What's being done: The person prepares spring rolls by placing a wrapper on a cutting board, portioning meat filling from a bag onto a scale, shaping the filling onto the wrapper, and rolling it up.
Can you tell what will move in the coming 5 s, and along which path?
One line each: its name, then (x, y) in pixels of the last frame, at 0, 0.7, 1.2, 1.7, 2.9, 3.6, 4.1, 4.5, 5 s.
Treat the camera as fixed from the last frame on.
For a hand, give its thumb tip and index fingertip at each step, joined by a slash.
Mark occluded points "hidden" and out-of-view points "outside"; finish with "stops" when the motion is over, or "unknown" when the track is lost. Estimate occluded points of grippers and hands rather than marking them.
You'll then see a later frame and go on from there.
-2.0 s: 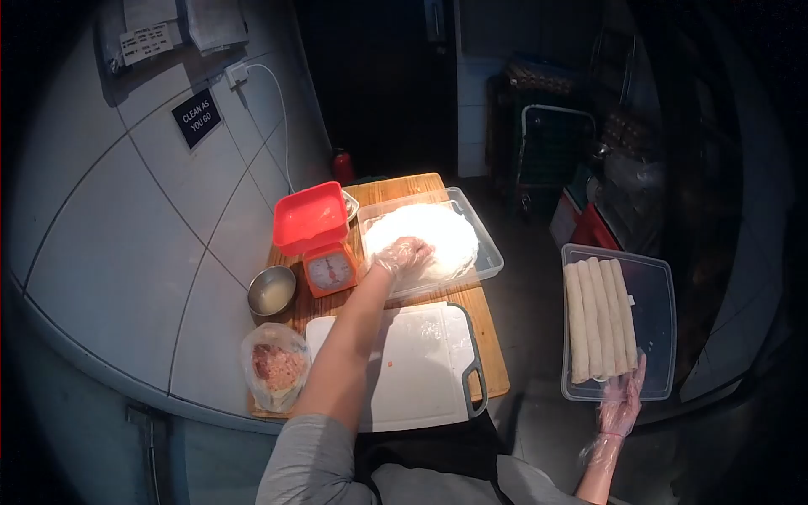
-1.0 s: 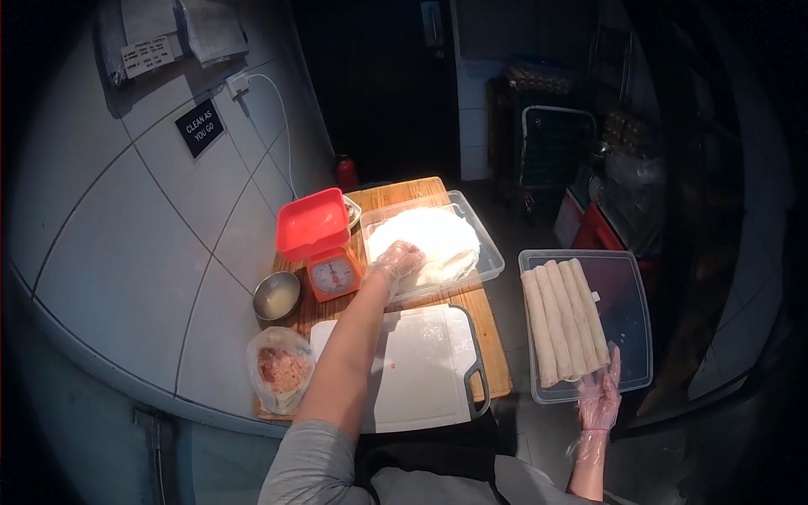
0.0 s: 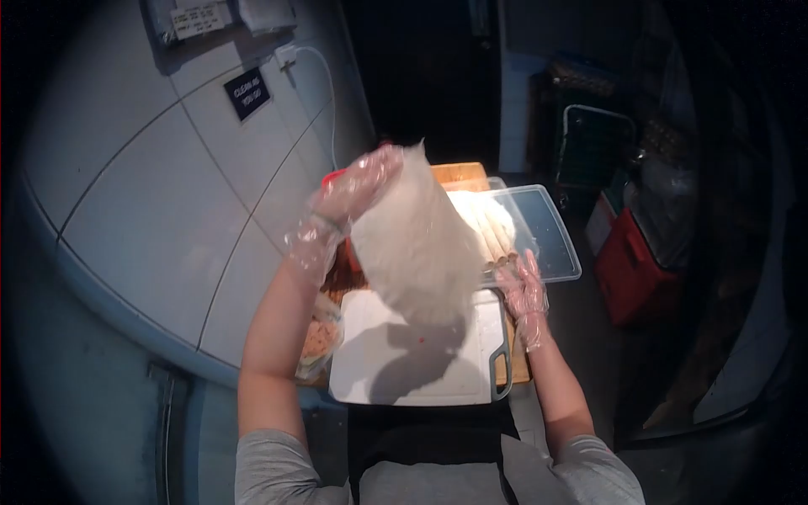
clear plastic lid with spring rolls: (520, 234) (497, 238) stops
thin round spring roll wrapper: (414, 242) (422, 352) (411, 345) stops
plastic bag of minced meat: (318, 338) (318, 338) (297, 329) (294, 338) (291, 344) (291, 345) (298, 339) (303, 341) (290, 349)
left hand: (390, 170)/(397, 171) (372, 325)/(365, 300) (291, 338)/(271, 330) (274, 346)/(273, 335) (269, 360)/(274, 349) (276, 354)/(279, 347) (301, 349)/(290, 333) (304, 350)/(290, 338) (281, 364)/(267, 355)
right hand: (520, 265)/(526, 250) (487, 315)/(490, 301) (304, 338)/(298, 340) (299, 338)/(289, 337) (300, 371)/(292, 364) (305, 348)/(285, 337) (293, 354)/(290, 347) (310, 352)/(311, 347) (307, 342)/(303, 339)

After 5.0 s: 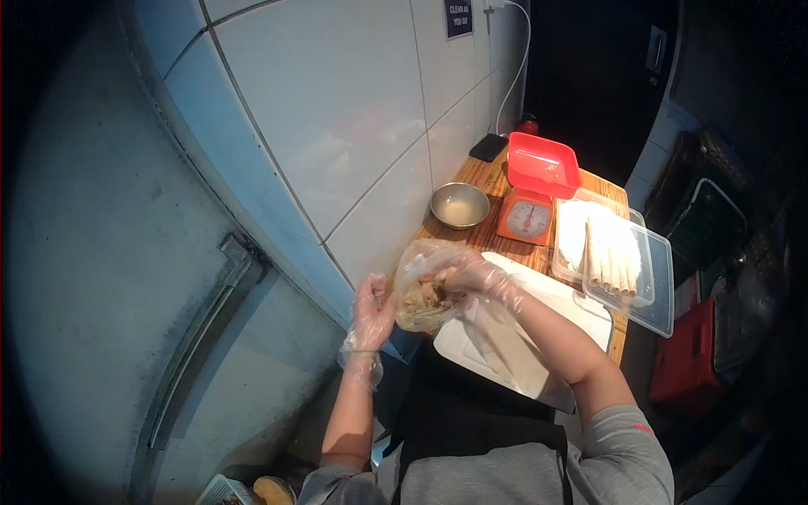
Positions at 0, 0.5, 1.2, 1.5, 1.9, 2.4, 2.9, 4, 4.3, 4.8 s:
portion of minced meat filling: (432, 290) (442, 282) (448, 296) (516, 232) (544, 149) (544, 158) (544, 167) stops
left hand: (398, 294)/(385, 279) (459, 291)/(430, 257) (396, 258)/(460, 245) (414, 266)/(468, 256) (484, 301)/(505, 300) (489, 306)/(507, 303) (505, 320)/(514, 324) (516, 326)/(519, 322) stops
right hand: (438, 284)/(434, 279) (460, 268)/(437, 264) (444, 298)/(437, 282) (517, 194)/(497, 204) (533, 157)/(538, 150) (504, 158)/(501, 155) (427, 286)/(429, 285) (447, 228)/(446, 229) (541, 144)/(537, 148) (545, 145)/(542, 142)

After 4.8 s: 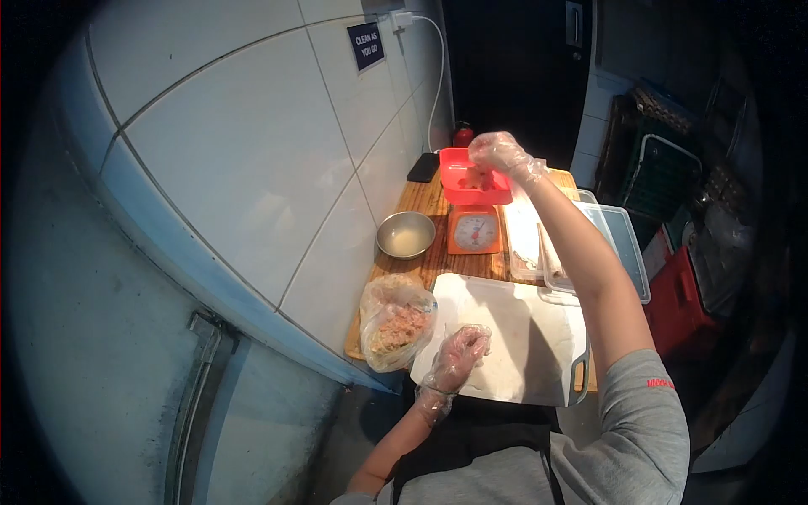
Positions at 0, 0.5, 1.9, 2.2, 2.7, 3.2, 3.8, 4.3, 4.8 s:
right hand: (475, 155)/(472, 152) (474, 134)/(471, 134) (472, 132)/(462, 130) (477, 131)/(472, 130) (480, 160)/(478, 157) (486, 169)/(481, 165) (458, 145)/(437, 117) (390, 296)/(382, 282) (471, 164)/(468, 155)

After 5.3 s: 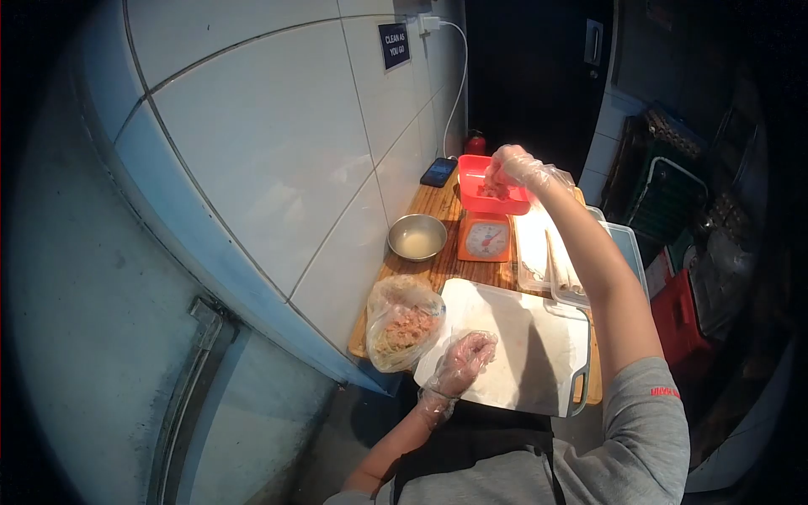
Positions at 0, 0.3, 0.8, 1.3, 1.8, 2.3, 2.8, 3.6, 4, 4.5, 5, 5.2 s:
portion of minced meat filling: (494, 188) (494, 188) (494, 188) (494, 188) (494, 188) (494, 188) (495, 179) (532, 352) (523, 364) (522, 363) (516, 362) (509, 366)
left hand: (490, 351)/(494, 343) (489, 352)/(493, 344) (490, 350)/(494, 341) (490, 351)/(493, 341) (489, 351)/(493, 342) (490, 351)/(493, 342) (485, 347)/(489, 342) (533, 369)/(541, 327) (530, 378)/(535, 349) (524, 372)/(524, 340) (505, 374)/(509, 352) (502, 376)/(502, 356)
right hand: (498, 179)/(494, 175) (499, 168)/(498, 165) (497, 172)/(497, 168) (509, 159)/(498, 153) (489, 145)/(474, 130) (421, 232)/(410, 225) (480, 188)/(489, 182) (534, 365)/(537, 329) (528, 373)/(527, 352) (525, 378)/(526, 348) (518, 376)/(518, 357) (514, 379)/(514, 362)

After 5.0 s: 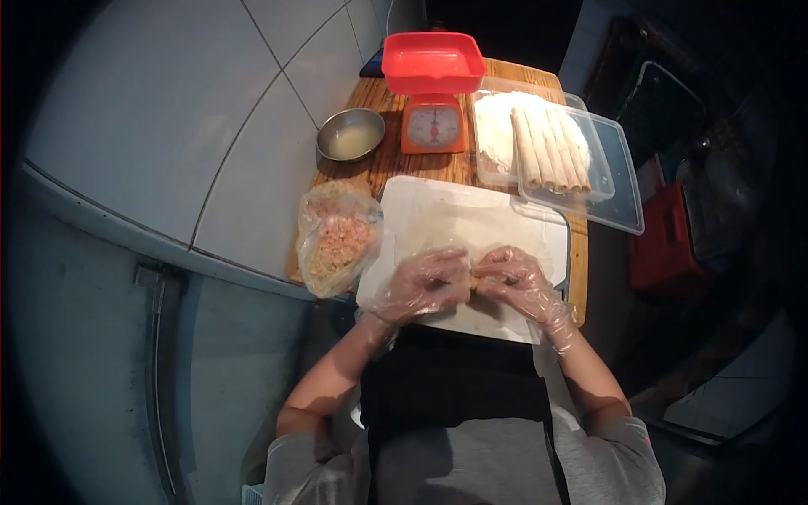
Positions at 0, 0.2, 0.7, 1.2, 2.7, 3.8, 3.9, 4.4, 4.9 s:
portion of minced meat filling: (473, 278) (466, 283) (449, 285) (440, 287) (452, 286) (474, 287) (476, 289) (481, 285) (495, 289)
left hand: (461, 294)/(463, 266) (458, 295)/(457, 271) (443, 297)/(442, 262) (404, 297)/(406, 269) (447, 296)/(451, 278) (469, 300)/(468, 280) (471, 297)/(470, 277) (473, 295)/(473, 280) (489, 297)/(491, 284)
right hand: (478, 295)/(477, 271) (474, 298)/(473, 276) (465, 299)/(466, 285) (439, 293)/(445, 289) (457, 303)/(461, 282) (481, 296)/(486, 284) (477, 291)/(480, 277) (494, 299)/(491, 278) (503, 296)/(503, 269)

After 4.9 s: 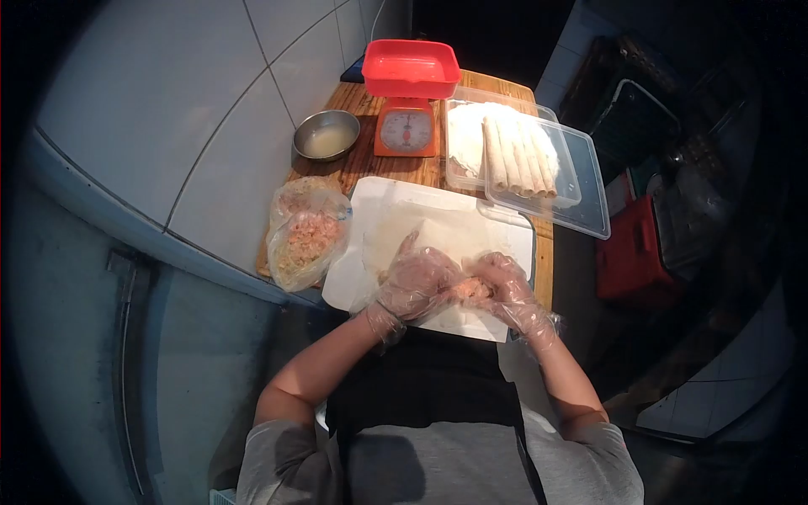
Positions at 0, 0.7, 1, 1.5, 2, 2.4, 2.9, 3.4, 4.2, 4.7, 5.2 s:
portion of minced meat filling: (460, 288) (462, 292) (460, 291) (465, 291) (456, 289) (441, 286) (411, 283) (415, 280) (419, 284) (437, 285) (461, 288)
left hand: (454, 295)/(456, 282) (464, 302)/(482, 266) (463, 301)/(477, 247) (475, 303)/(484, 267) (463, 302)/(471, 271) (415, 294)/(421, 260) (400, 297)/(402, 258) (391, 291)/(394, 272) (412, 296)/(413, 268) (424, 299)/(428, 275) (452, 296)/(455, 283)
right hand: (468, 294)/(468, 267) (481, 309)/(480, 280) (473, 304)/(472, 283) (484, 301)/(483, 283) (488, 313)/(500, 260) (488, 312)/(499, 256) (413, 296)/(420, 283) (402, 296)/(407, 279) (426, 291)/(432, 282) (453, 294)/(462, 286) (470, 300)/(475, 285)

